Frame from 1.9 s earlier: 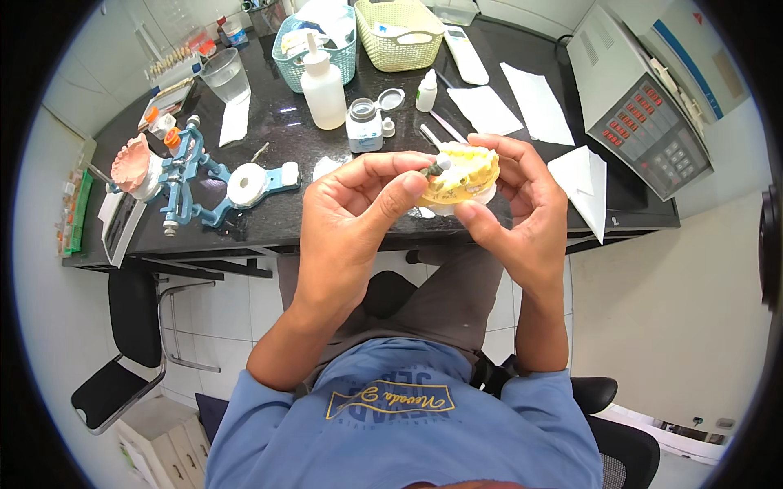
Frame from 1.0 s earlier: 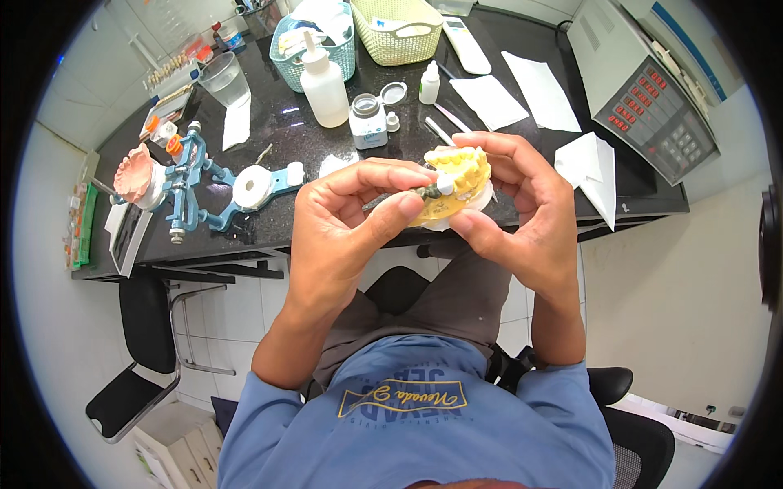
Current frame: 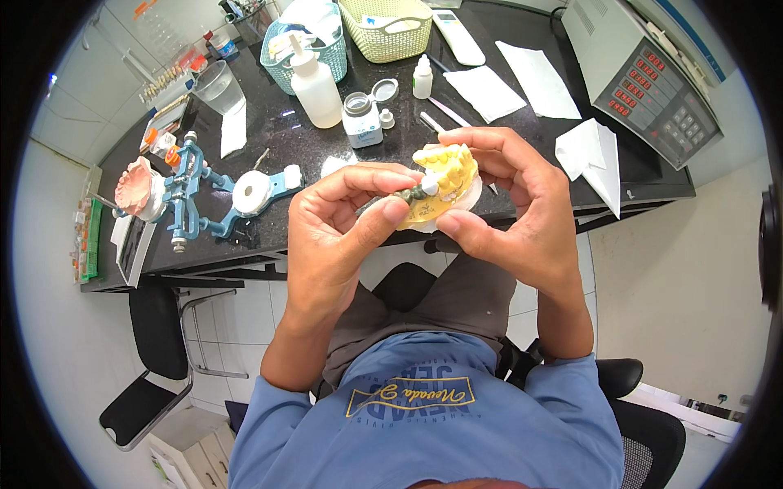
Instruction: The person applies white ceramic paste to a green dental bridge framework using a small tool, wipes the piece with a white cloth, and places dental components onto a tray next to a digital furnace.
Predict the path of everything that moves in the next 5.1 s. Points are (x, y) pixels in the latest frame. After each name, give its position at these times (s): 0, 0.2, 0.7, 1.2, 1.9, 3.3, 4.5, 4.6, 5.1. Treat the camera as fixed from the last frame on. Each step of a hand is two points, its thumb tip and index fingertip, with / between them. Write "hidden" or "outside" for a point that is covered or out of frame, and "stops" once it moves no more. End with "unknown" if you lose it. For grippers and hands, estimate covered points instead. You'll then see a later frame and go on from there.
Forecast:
yellow dental model: (444, 187) (443, 188) (442, 188) (441, 188) (439, 188) (439, 193) (530, 133) (531, 135) (524, 141)
green bridge framework with white ceramic: (417, 192) (417, 191) (417, 192) (413, 191) (419, 192) (409, 195) (365, 195) (365, 194) (384, 194)
left hand: (401, 208)/(402, 185) (401, 207)/(402, 185) (400, 205)/(402, 185) (385, 195)/(401, 181) (388, 199)/(404, 185) (390, 212)/(398, 192) (352, 207)/(364, 190) (354, 205)/(366, 187) (380, 214)/(370, 194)

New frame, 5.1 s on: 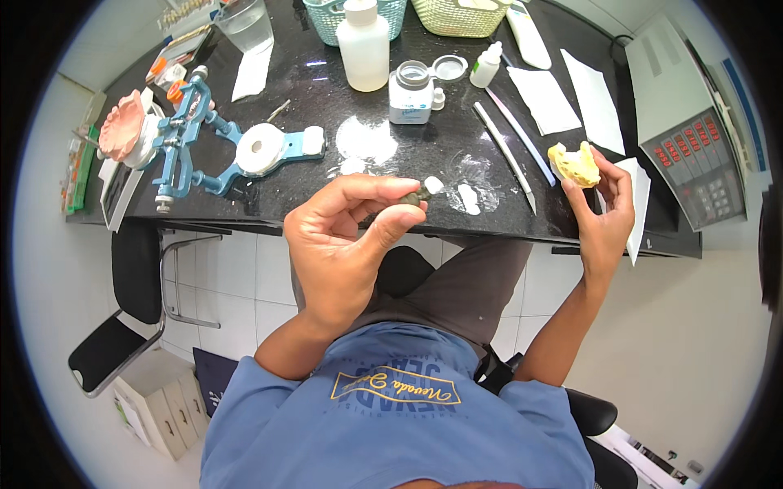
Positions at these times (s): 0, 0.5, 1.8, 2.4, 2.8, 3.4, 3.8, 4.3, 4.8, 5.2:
green bridge framework with white ceramic: (423, 192) (435, 209) (634, 85) hidden hidden hidden hidden hidden hidden hidden
cream multi-tooth dental bridge: hidden hidden (746, 150) (746, 150) (746, 150) (745, 139) (754, 169) (740, 170) hidden hidden
left hand: (414, 214)/(406, 188) (424, 226)/(416, 199) (638, 97)/(622, 62) unknown
right hand: (568, 178)/(593, 158) (603, 180)/(627, 160) (648, 282)/(649, 270) unknown

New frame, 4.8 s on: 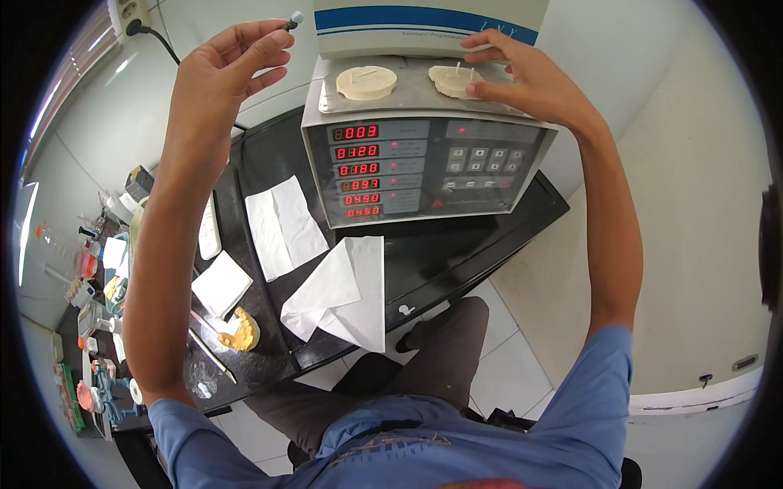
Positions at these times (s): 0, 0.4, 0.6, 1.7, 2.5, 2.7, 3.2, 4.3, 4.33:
green bridge framework with white ceramic: (292, 22) (258, 46) (268, 56) (351, 268) (406, 233) (412, 233) (412, 238) stops
octagonal honeycomb firing tray: (455, 82) (457, 81) (461, 69) (409, 263) (408, 259) stops
left hand: (282, 34)/(285, 30) (240, 60)/(250, 54) (252, 71)/(265, 64) (350, 277)/(347, 273) (398, 238)/(397, 231) (400, 236)/(400, 229) (403, 241)/(405, 233) stops
right hand: (475, 80)/(476, 44) (468, 96)/(460, 51) (472, 87)/(469, 42) (413, 283)/(420, 235) (423, 275)/(421, 231) (424, 270)/(426, 217) stops

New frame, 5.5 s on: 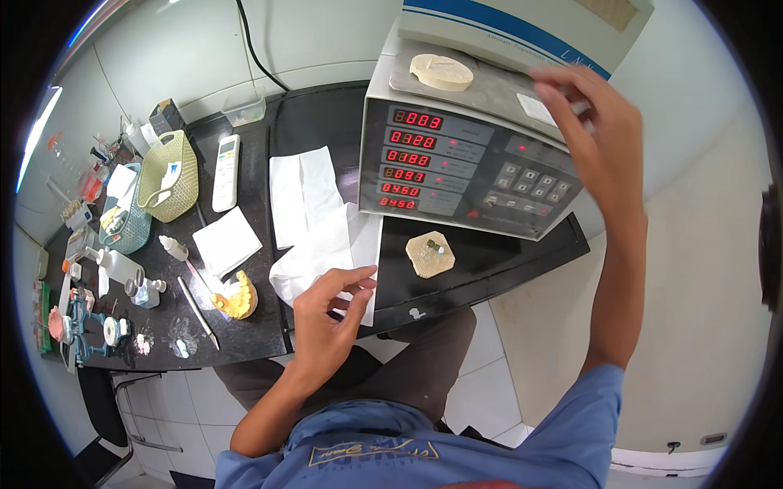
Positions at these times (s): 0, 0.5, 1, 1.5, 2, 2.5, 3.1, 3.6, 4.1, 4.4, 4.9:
thin white support pin: (431, 64) (437, 63) (459, 40) (467, 176) (462, 285) (457, 257) (442, 260) stops
thin white support pin: hidden hidden hidden hidden (409, 304) (423, 246) stops
left hand: (367, 290)/(373, 267) (337, 302)/(342, 283) (339, 300)/(344, 282) (350, 300)/(347, 273) (404, 309)/(408, 295) (419, 246)/(419, 241) stops
right hand: (544, 86)/(540, 80) (456, 57)/(460, 55) (449, 53)/(449, 49) (460, 114)/(463, 110) (451, 303)/(447, 286) (461, 255)/(467, 249) (447, 260)/(449, 256) stops

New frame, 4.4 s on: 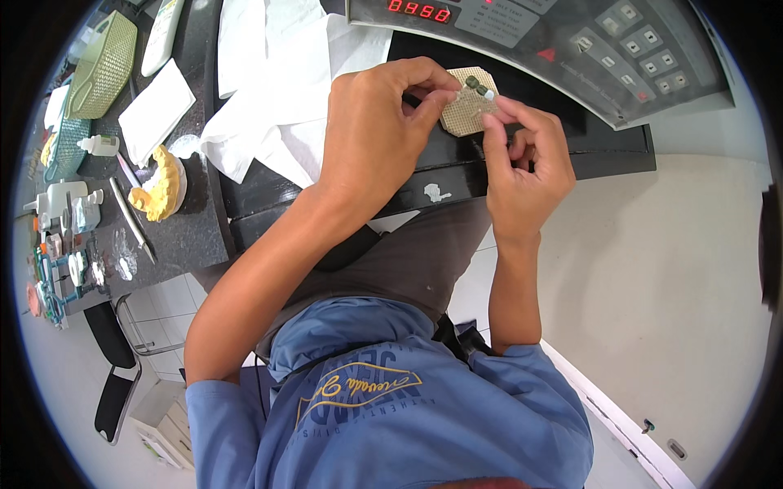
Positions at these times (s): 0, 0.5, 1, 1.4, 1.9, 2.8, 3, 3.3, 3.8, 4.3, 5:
cream multi-tooth dental bridge: hidden hidden hidden hidden hidden hidden (549, 132) (476, 175) (468, 136) (484, 93) (471, 103)
left hand: (449, 91)/(448, 85) (452, 91)/(450, 84) (445, 88)/(445, 82) (443, 96)/(444, 88) (441, 102)/(443, 90) (427, 80)/(429, 62) (429, 113)/(461, 117) (467, 154)/(482, 132) (463, 140)/(463, 108) (443, 125)/(427, 67) (448, 130)/(434, 59)

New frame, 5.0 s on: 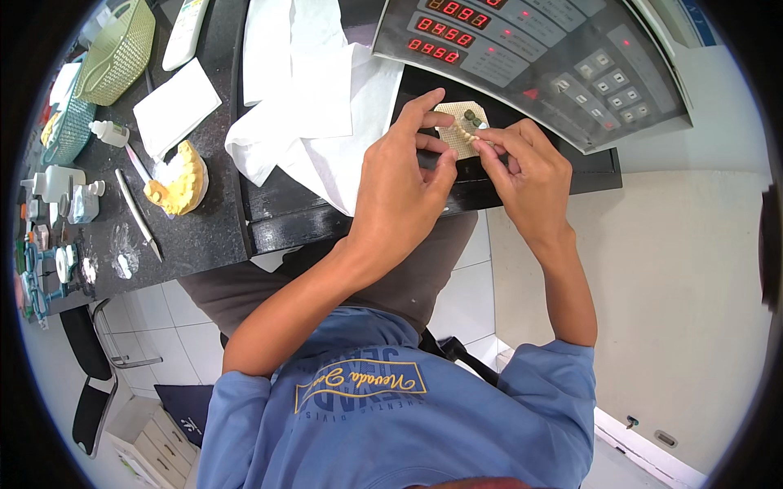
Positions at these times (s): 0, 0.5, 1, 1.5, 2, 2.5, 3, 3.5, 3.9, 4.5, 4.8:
cream multi-tooth dental bridge: (465, 132) (472, 140) (459, 151) (462, 150) (471, 131) (465, 128) (470, 134) (468, 133) (468, 133) (490, 120) (493, 120)
left hand: (448, 154)/(440, 94) (449, 155)/(444, 98) (444, 153)/(434, 96) (447, 155)/(446, 122) (447, 138)/(441, 107) (441, 143)/(439, 99) (445, 145)/(441, 101) (445, 146)/(442, 102) (442, 146)/(441, 101) (439, 121)/(442, 113) (446, 122)/(447, 117)
right hand: (481, 148)/(486, 139) (484, 152)/(487, 136) (470, 159)/(478, 151) (474, 159)/(484, 155) (485, 148)/(489, 140) (480, 143)/(484, 137) (479, 148)/(481, 134) (480, 147)/(481, 134) (481, 146)/(480, 133) (498, 137)/(503, 126) (503, 137)/(507, 124)

